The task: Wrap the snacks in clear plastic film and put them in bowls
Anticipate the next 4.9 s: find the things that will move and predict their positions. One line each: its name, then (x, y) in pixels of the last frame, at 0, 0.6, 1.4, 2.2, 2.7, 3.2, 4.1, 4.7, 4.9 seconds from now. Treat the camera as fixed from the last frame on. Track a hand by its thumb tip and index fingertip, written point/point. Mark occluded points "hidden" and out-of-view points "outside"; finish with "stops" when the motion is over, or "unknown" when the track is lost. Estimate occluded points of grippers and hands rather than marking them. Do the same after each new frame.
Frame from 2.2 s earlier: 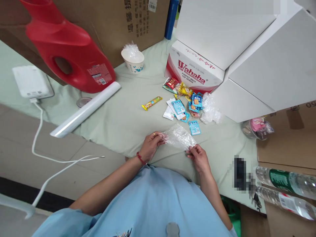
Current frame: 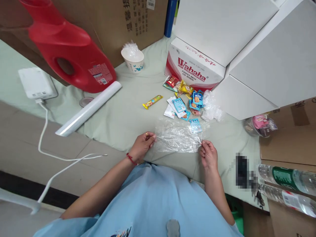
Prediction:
clear plastic film sheet: (178, 136) (176, 138) (170, 140) (167, 141) (182, 149) (177, 148) (168, 146) (175, 153) (178, 154)
left hand: (158, 135)/(155, 138) (159, 138)/(157, 140) (158, 140)/(158, 141) (157, 139)/(156, 140) (182, 144)/(181, 133) (164, 130)/(161, 136) (146, 133)/(142, 127) (154, 141)/(159, 141) (157, 145)/(160, 145)
right hand: (203, 141)/(204, 143) (200, 129)/(199, 128) (175, 132)/(171, 132) (179, 142)/(175, 143) (187, 161)/(181, 161) (195, 169)/(190, 166) (190, 133)/(190, 136) (206, 136)/(202, 134) (184, 134)/(179, 132)

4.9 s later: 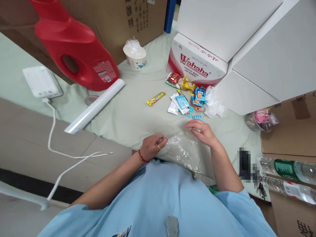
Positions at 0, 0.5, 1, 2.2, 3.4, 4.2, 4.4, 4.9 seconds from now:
clear plastic film sheet: (183, 149) (177, 145) (177, 147) (177, 148) (175, 147) (174, 147) (176, 143) (177, 142)
left hand: (163, 140)/(165, 141) (160, 133)/(161, 134) (163, 137)/(165, 138) (163, 136)/(164, 137) (162, 136)/(164, 137) (161, 135)/(162, 139) (160, 132)/(158, 141) (157, 126)/(159, 134)
right hand: (189, 129)/(185, 127) (175, 131)/(175, 132) (172, 139)/(166, 131) (172, 135)/(166, 131) (172, 131)/(172, 131) (170, 129)/(169, 129) (192, 115)/(191, 114) (197, 138)/(196, 138)

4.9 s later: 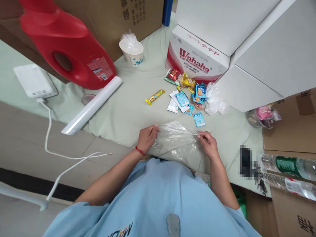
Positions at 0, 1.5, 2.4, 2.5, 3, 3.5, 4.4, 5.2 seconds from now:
clear plastic film sheet: (178, 140) (210, 174) hidden hidden hidden hidden hidden hidden
second clear plastic film sheet: hidden hidden (220, 106) (219, 106) (233, 111) (203, 134) (196, 142) (176, 145)
left hand: (157, 125)/(160, 133) (180, 152)/(187, 144) (158, 136)/(160, 138) (158, 136)/(160, 138) (158, 135)/(160, 137) (198, 135)/(192, 131) (175, 131)/(173, 133) (174, 148)/(168, 135)
right hand: (198, 136)/(197, 136) (236, 200)/(238, 209) unknown

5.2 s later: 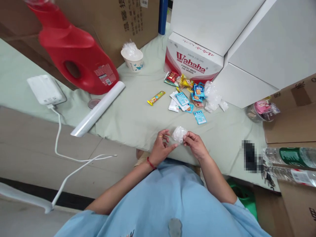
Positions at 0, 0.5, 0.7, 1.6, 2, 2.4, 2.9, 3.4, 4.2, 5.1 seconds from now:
second clear plastic film sheet: (179, 135) (169, 138) (172, 139) (172, 132) (171, 138) (169, 141) (176, 140) (179, 143) (175, 133) (175, 127)
left hand: (177, 144)/(171, 133) (163, 138)/(163, 139) (162, 138)/(161, 138) (168, 135)/(164, 130) (166, 136)/(164, 137) (167, 137)/(167, 136) (167, 139)/(163, 143) (165, 136)/(163, 135) (149, 125)/(141, 123) (186, 137)/(182, 139)
right hand: (182, 137)/(184, 140) (181, 142)/(181, 145) (187, 141)/(188, 145) (179, 139)/(177, 139) (186, 136)/(184, 138) (182, 140)/(179, 143) (197, 134)/(195, 136) (199, 134)/(198, 137) (199, 133)/(199, 133) (188, 145)/(184, 140)

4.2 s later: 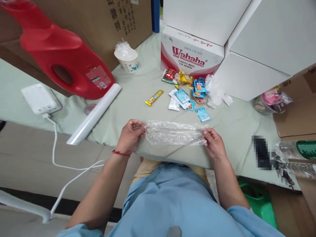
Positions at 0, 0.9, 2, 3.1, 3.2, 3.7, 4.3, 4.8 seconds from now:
second clear plastic film sheet: (176, 134) (175, 126) (177, 127) (173, 129) (172, 130) (179, 136) (173, 141) (180, 136)
left hand: (149, 127)/(140, 125) (189, 137)/(185, 139) (186, 144)/(185, 146) (171, 134)/(172, 139) (171, 133)/(171, 141) (162, 137)/(166, 143) (165, 134)/(163, 132) (158, 124)/(161, 130)
right hand: (203, 131)/(203, 131) (193, 146)/(187, 140) (189, 143)/(188, 142) (174, 136)/(174, 139) (174, 135)/(174, 138) (195, 135)/(194, 131) (172, 132)/(170, 133) (194, 125)/(193, 128)

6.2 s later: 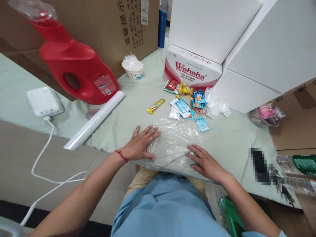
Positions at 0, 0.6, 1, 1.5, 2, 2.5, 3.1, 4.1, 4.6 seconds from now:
wide yellow snack packet: (185, 90) (185, 90) (185, 90) (185, 90) (186, 85) (170, 140) stops
left hand: (156, 157)/(161, 133) (153, 134)/(155, 132) (165, 136)/(164, 126) (159, 134)/(158, 123) stops
right hand: (192, 165)/(185, 154) (166, 169)/(160, 159) (167, 148)/(163, 146) (195, 121)/(193, 119) (190, 89)/(189, 85) (171, 136)/(167, 135) (173, 145)/(167, 136) (189, 101)/(187, 100) (183, 107)/(184, 104)

